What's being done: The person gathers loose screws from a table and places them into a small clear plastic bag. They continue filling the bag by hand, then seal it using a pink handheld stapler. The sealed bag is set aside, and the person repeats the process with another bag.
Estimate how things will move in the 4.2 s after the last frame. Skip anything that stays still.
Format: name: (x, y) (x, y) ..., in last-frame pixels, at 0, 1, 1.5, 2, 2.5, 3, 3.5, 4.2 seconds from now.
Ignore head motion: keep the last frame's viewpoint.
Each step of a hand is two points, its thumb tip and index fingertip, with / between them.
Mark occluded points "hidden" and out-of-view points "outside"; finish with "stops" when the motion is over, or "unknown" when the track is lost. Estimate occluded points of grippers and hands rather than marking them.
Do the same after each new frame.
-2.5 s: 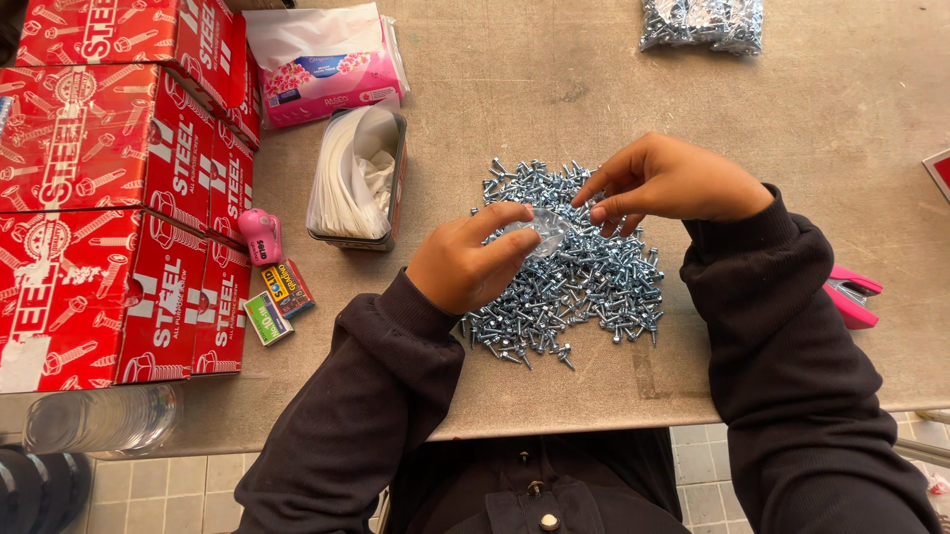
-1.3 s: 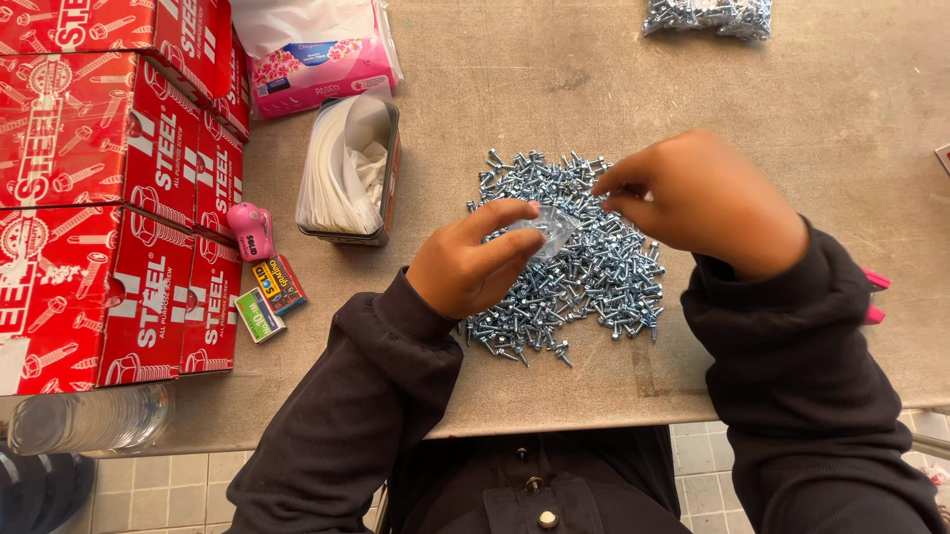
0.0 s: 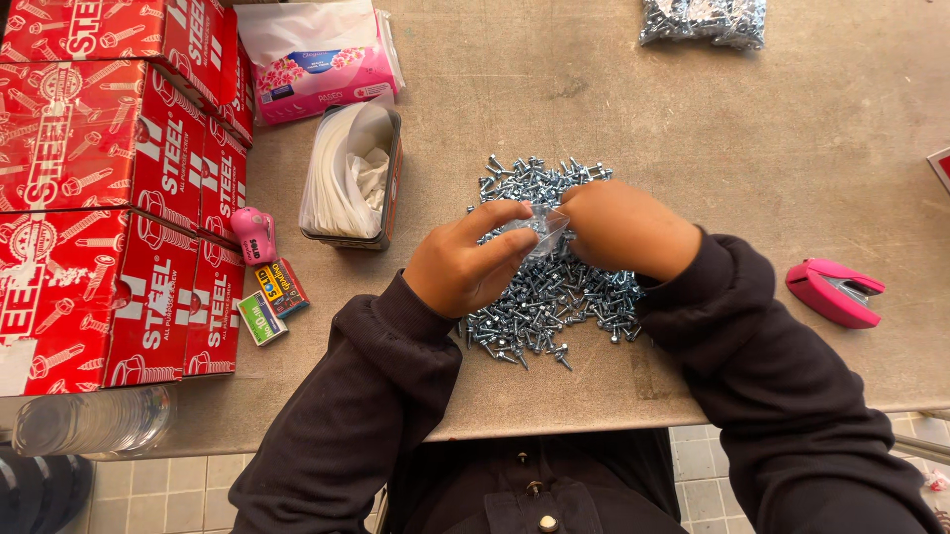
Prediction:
right hand: (572, 241)/(571, 226) (577, 212)/(563, 197) (575, 246)/(566, 233) (575, 215)/(566, 196) (581, 278)/(578, 232) (574, 253)/(570, 242) (597, 221)/(574, 204) (564, 209)/(558, 218)

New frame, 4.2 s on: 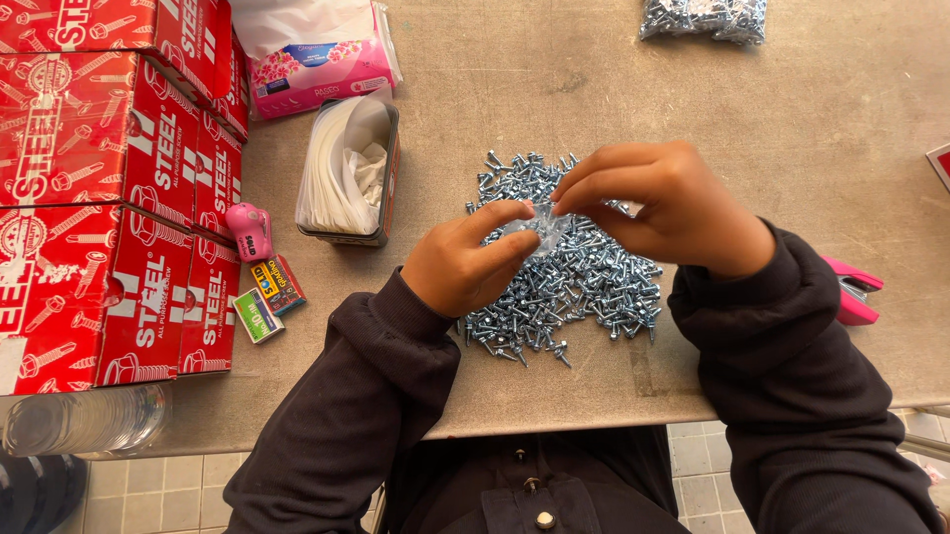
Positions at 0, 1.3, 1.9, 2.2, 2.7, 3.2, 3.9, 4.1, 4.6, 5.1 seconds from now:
right hand: (565, 205)/(559, 214) (588, 221)/(586, 207) (581, 250)/(562, 209) (570, 242)/(568, 237) (562, 206)/(563, 207) (581, 226)/(569, 203) (580, 217)/(581, 209) (594, 193)/(594, 188) (557, 206)/(543, 201) (551, 221)/(545, 210)

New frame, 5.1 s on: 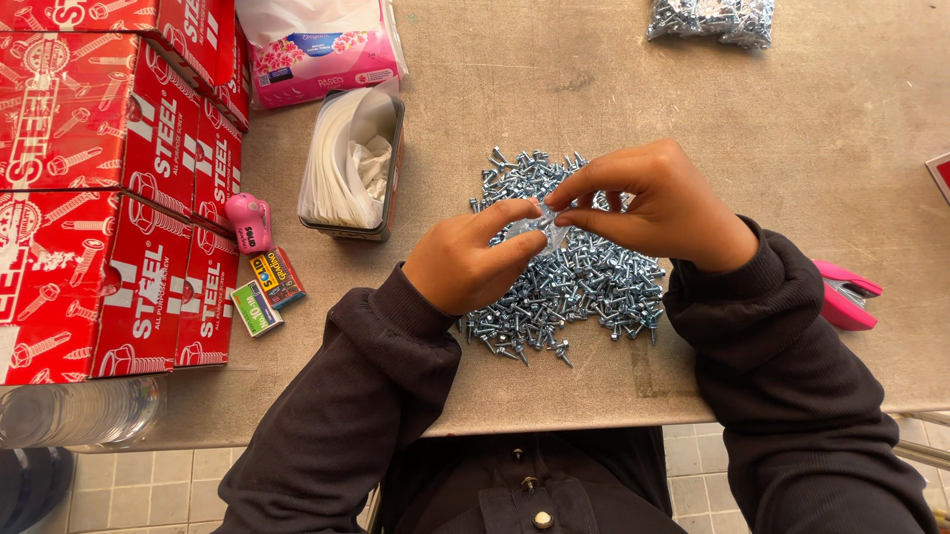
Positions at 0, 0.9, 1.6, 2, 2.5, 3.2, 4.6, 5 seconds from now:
small clear plastic bag: (545, 228) (534, 225) (547, 225) (548, 237) (552, 233) (564, 224) (566, 235) (565, 236)
left hand: (528, 242)/(551, 239) (520, 238)/(546, 234) (527, 243)/(545, 240) (538, 252)/(557, 252) (532, 248)/(550, 249) (549, 238)/(562, 241) (550, 253)/(562, 256) (548, 253)/(559, 254)
right hand: (560, 220)/(555, 208) (565, 299)/(561, 243) (594, 220)/(592, 211) (571, 235)/(571, 221) (594, 216)/(583, 203) (583, 246)/(581, 228) (589, 259)/(587, 221) (600, 225)/(598, 213)

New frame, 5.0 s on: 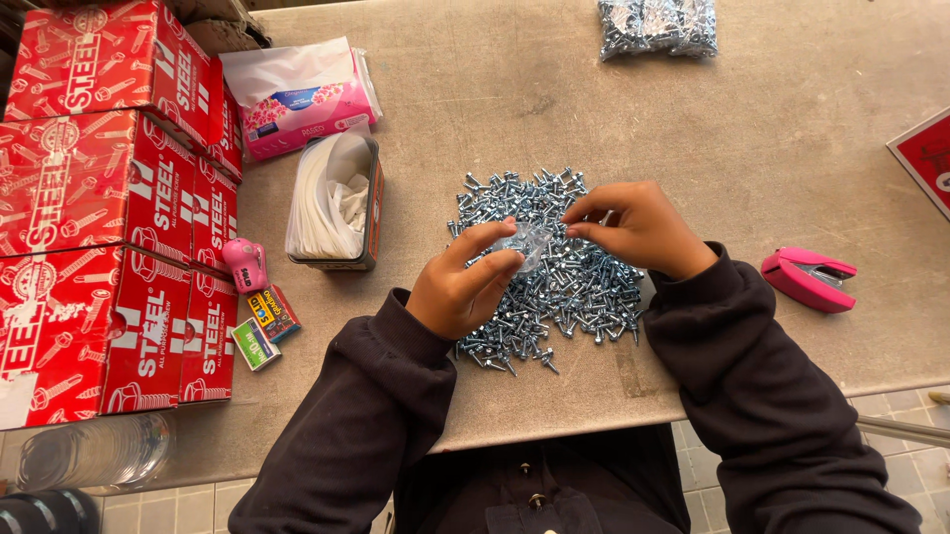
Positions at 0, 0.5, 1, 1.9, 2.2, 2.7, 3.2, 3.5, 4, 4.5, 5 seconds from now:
silver screw: (567, 227) (587, 219) (541, 219) hidden hidden hidden hidden hidden hidden hidden hidden
right hand: (569, 233)/(565, 222) (590, 205)/(580, 195) (551, 215)/(546, 206) (561, 243)/(558, 227) (565, 235)/(566, 226) (575, 244)/(572, 229) (532, 243)/(523, 235) (545, 226)/(537, 222) (556, 263)/(560, 253) (571, 248)/(569, 233) (569, 248)/(566, 240)

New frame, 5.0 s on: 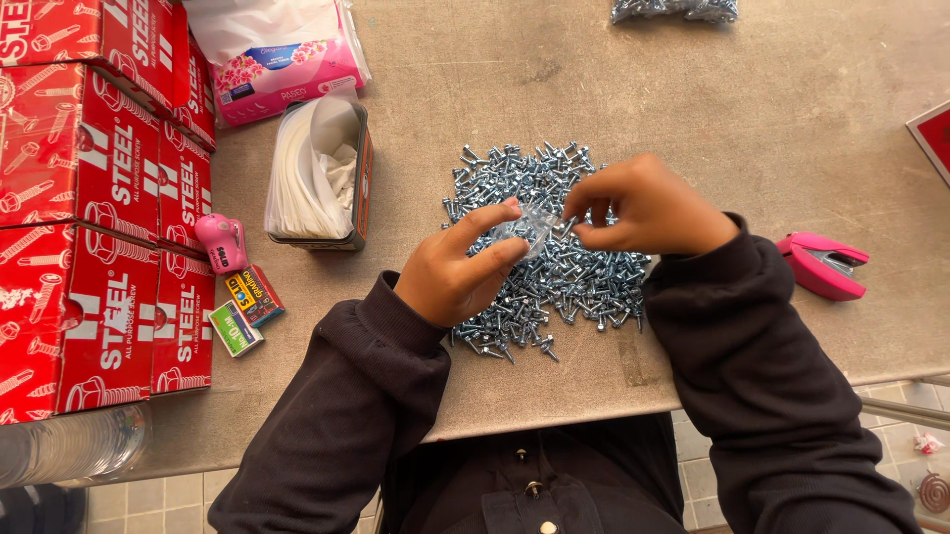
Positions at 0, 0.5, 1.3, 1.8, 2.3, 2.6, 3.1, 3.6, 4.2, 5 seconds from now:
right hand: (575, 230)/(573, 222) (558, 220)/(554, 198) (584, 215)/(572, 205) (564, 205)/(561, 192) (564, 218)/(560, 216) (569, 214)/(559, 208) (548, 236)/(553, 224) (542, 225)/(535, 203) (550, 242)/(554, 216) (554, 239)/(562, 229)

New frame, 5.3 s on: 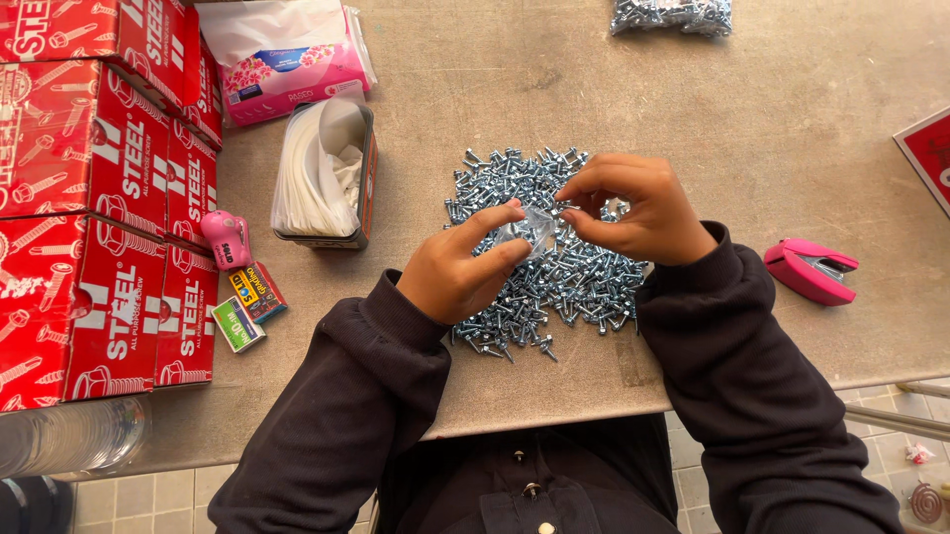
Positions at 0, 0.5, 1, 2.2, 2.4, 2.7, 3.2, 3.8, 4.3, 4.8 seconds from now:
right hand: (562, 211)/(563, 197) (569, 258)/(563, 219) (570, 244)/(556, 240) (563, 240)/(554, 243) (562, 226)/(554, 214) (526, 221)/(530, 196) (552, 255)/(557, 225) (573, 237)/(568, 232) (548, 224)/(557, 217) (552, 250)/(554, 233)

